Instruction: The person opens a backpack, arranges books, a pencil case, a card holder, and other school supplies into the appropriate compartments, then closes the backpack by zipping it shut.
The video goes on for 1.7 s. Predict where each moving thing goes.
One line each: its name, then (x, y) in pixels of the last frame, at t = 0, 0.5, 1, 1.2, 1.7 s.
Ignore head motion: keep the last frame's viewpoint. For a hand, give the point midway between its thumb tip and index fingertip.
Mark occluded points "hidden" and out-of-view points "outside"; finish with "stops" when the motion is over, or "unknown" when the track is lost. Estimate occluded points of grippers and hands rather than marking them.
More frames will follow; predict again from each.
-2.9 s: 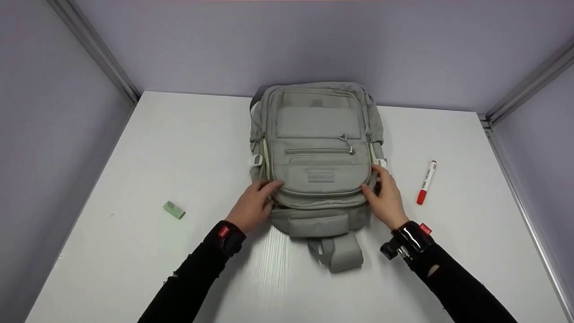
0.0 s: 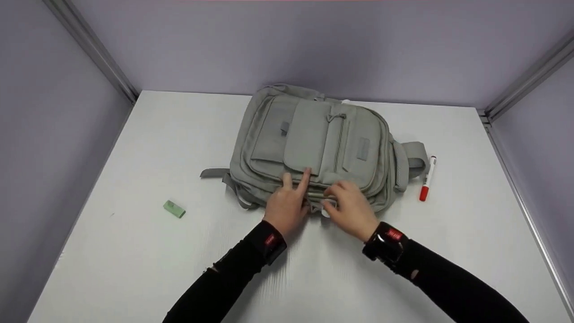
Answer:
left hand: (307, 187) (294, 196) (291, 193) (291, 193) (283, 194)
right hand: (324, 198) (305, 202) (306, 203) (312, 204) (345, 206)

